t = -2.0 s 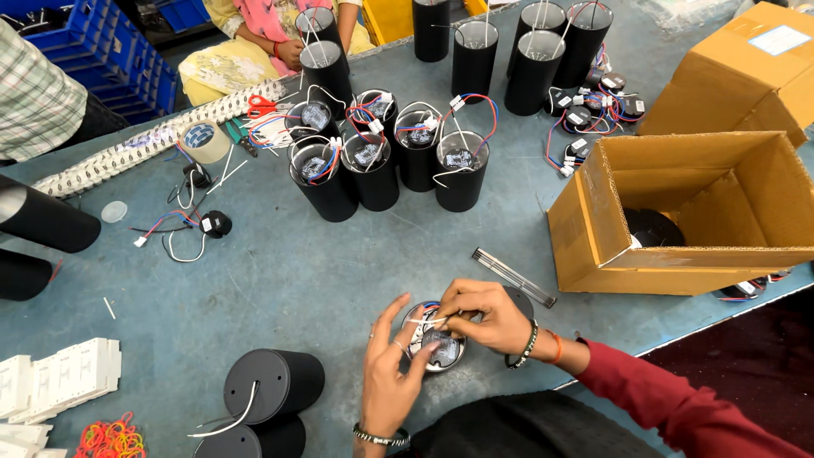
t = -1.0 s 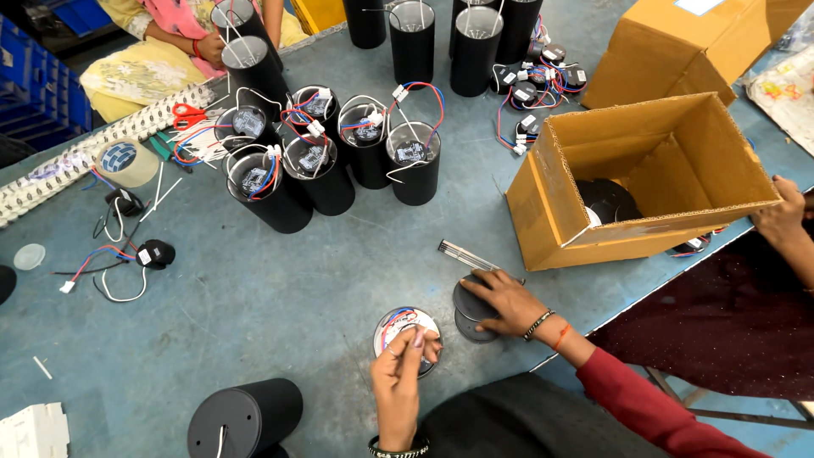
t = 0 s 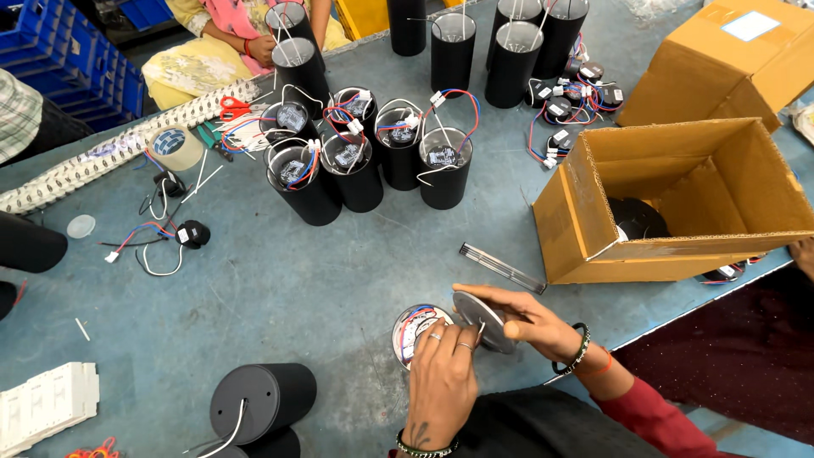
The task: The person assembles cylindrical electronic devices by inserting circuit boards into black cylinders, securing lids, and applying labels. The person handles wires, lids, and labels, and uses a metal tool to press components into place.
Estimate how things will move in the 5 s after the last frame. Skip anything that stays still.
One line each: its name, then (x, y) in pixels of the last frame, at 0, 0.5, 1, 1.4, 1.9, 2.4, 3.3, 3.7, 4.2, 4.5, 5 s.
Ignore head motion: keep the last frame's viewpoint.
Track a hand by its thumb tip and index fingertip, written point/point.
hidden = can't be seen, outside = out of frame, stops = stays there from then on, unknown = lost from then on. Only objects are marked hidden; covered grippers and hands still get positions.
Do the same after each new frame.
black cylindrical housing with wires: (421, 335) (421, 335) (421, 335) (421, 335) (421, 335) (421, 335) (421, 335) (425, 354) stops
round black lid: (483, 322) (464, 336) (451, 353) (445, 356) (429, 340) (408, 341) (435, 317) (426, 340) (415, 343) stops
left hand: (467, 347)/(471, 328) (455, 343)/(452, 330) (443, 355)/(440, 329) (437, 354)/(429, 351) (382, 358)/(382, 359) (378, 358)/(377, 358) (413, 355)/(399, 329) (427, 375)/(400, 343) (437, 377)/(415, 357) (412, 389)/(396, 365) (459, 369)/(399, 314)
right hand: (510, 328)/(459, 292) (475, 383)/(449, 292) (458, 400)/(438, 295) (454, 400)/(427, 303) (439, 381)/(409, 304) (429, 378)/(388, 328) (458, 313)/(420, 286) (447, 367)/(411, 313) (438, 375)/(398, 317) (447, 378)/(393, 328) (438, 376)/(395, 319)

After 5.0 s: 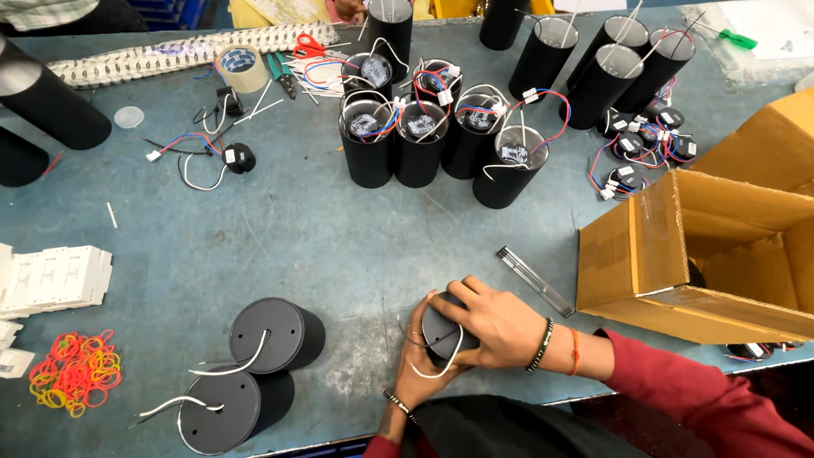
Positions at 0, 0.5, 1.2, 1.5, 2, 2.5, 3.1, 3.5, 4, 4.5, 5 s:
black cylindrical housing with wires: (445, 343) (446, 345) (445, 343) (445, 341) (450, 343) (456, 336) (455, 340) (458, 344) (473, 348) (475, 349) (466, 345)
round black lid: (450, 327) (454, 328) (451, 324) (452, 324) (452, 327) (462, 324) (463, 332) (469, 337) (471, 332) (476, 336) (469, 334)
flat ribbed metal bar tool: (535, 281) (535, 281) (535, 281) (535, 281) (535, 281) (535, 281) (535, 281) (535, 281) (532, 270) (528, 261) (459, 306)
left hand: (474, 365)/(429, 295) (462, 362)/(427, 302) (463, 358)/(425, 301) (464, 360)/(424, 301) (484, 355)/(427, 293) (488, 356)/(437, 293) (489, 346)/(426, 302) (494, 342)/(430, 317) (505, 344)/(438, 320) (507, 353)/(446, 315) (492, 368)/(451, 304)
right hand: (460, 367)/(432, 299) (493, 360)/(433, 310) (465, 359)/(445, 297) (473, 359)/(447, 291) (479, 366)/(429, 307) (469, 358)/(456, 295) (481, 357)/(444, 304) (482, 361)/(457, 315) (503, 293)/(501, 266) (539, 282)/(532, 253) (486, 312)/(460, 296)

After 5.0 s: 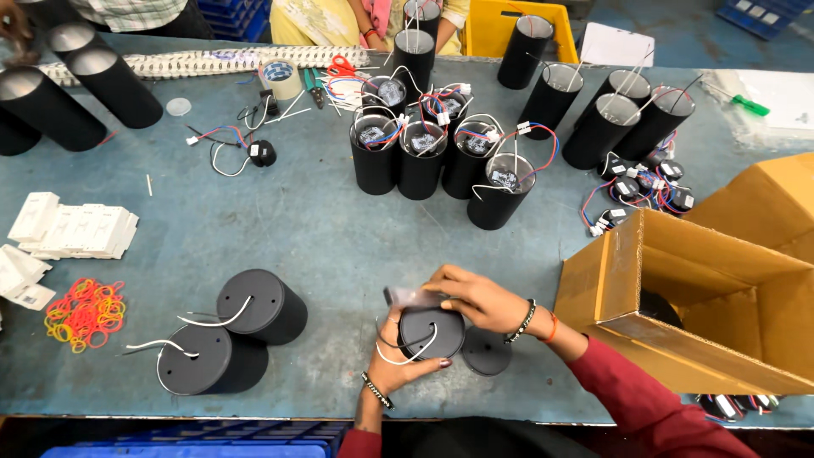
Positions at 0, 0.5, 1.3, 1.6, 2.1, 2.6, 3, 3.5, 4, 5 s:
flat ribbed metal bar tool: (422, 299) (419, 314) (414, 337) (415, 340) (428, 301) (451, 334) (430, 329) (434, 328) (404, 324) (435, 315)
left hand: (447, 363)/(420, 301) (428, 352)/(417, 295) (396, 314)/(412, 295) (385, 326)/(410, 301) (450, 351)/(403, 301) (452, 352)/(406, 297) stops
right hand: (445, 307)/(424, 288) (446, 315)/(420, 300) (461, 322)/(415, 315) (450, 329)/(422, 314) (446, 311)/(429, 290) (469, 325)/(412, 312) (441, 329)/(403, 324) (446, 329)/(412, 320) (421, 334)/(426, 305) (454, 334)/(417, 310)

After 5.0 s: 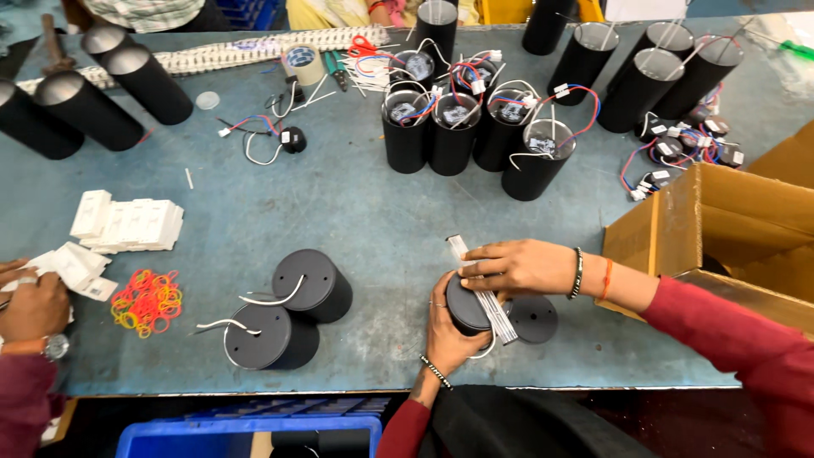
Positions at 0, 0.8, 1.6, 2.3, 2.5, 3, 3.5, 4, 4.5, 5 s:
black cylindrical housing with wires: (471, 313) (476, 310) (482, 311) (441, 319) (362, 327) (389, 314) stops
round black lid: (476, 300) (480, 298) (487, 300) (442, 306) (361, 316) (379, 310) stops
flat ribbed metal bar tool: (483, 290) (468, 307) (486, 290) (562, 291) (563, 295) (543, 290) (498, 277) (600, 286) (599, 296) (606, 295)
black cylindrical housing with wires: (538, 160) (538, 160) (538, 160) (538, 160) (538, 160) (538, 160) (538, 160) (538, 160) (536, 167) (490, 279)
left hand: (493, 327)/(451, 272) (499, 334)/(450, 275) (501, 327)/(448, 280) (460, 329)/(398, 294) (394, 330)/(324, 317) (483, 338)/(476, 324) (479, 269)/(491, 266) (564, 241)/(561, 233) (560, 175)/(560, 169) (501, 306)/(505, 298)
right hand: (504, 308)/(465, 286) (480, 311)/(489, 287) (478, 302)/(501, 299) (551, 283)/(561, 266) (554, 296)/(556, 279) (541, 280)/(532, 273) (528, 300)/(527, 272) (589, 309)/(606, 286) (595, 313)/(605, 304) (600, 318)/(608, 308)

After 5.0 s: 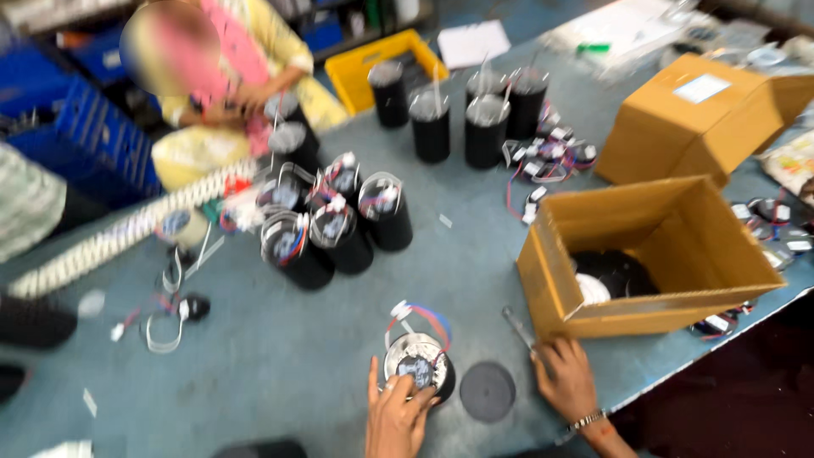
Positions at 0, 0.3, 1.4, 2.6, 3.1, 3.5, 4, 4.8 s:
black cylindrical housing with wires: (420, 369) (411, 417) (399, 427) stops
left hand: (434, 402)/(434, 391) (438, 438)/(434, 432) (394, 400)/(403, 397) (407, 393)/(405, 386) (384, 401)/(385, 390) (387, 404)/(388, 392) (387, 404)/(392, 386) (390, 409)/(390, 394)
right hand: (532, 358)/(535, 345) (467, 361)/(458, 343) (430, 360)/(430, 359) (401, 397)/(385, 384) (425, 379)/(407, 358) (414, 424)/(402, 391) (409, 401)/(399, 389) (421, 442)/(415, 431)

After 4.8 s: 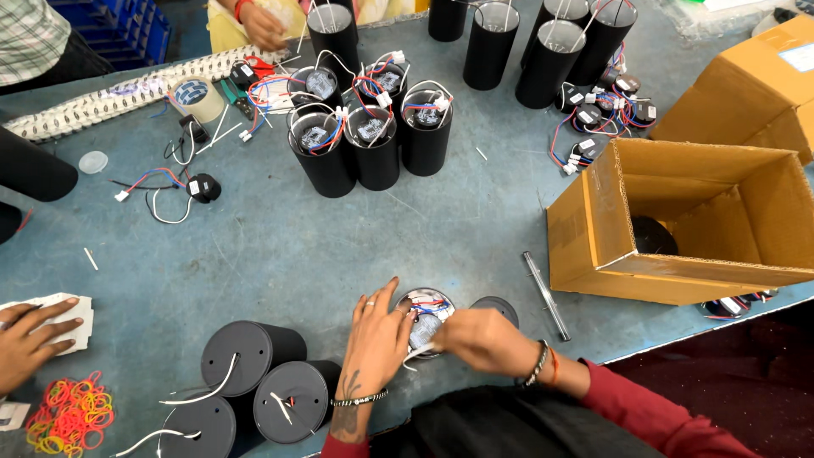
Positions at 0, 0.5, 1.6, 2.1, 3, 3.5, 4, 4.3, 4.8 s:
round black lid: (496, 314) (496, 314) (496, 314) (496, 314) (496, 314) (496, 314) (499, 315) (484, 302) (467, 323)

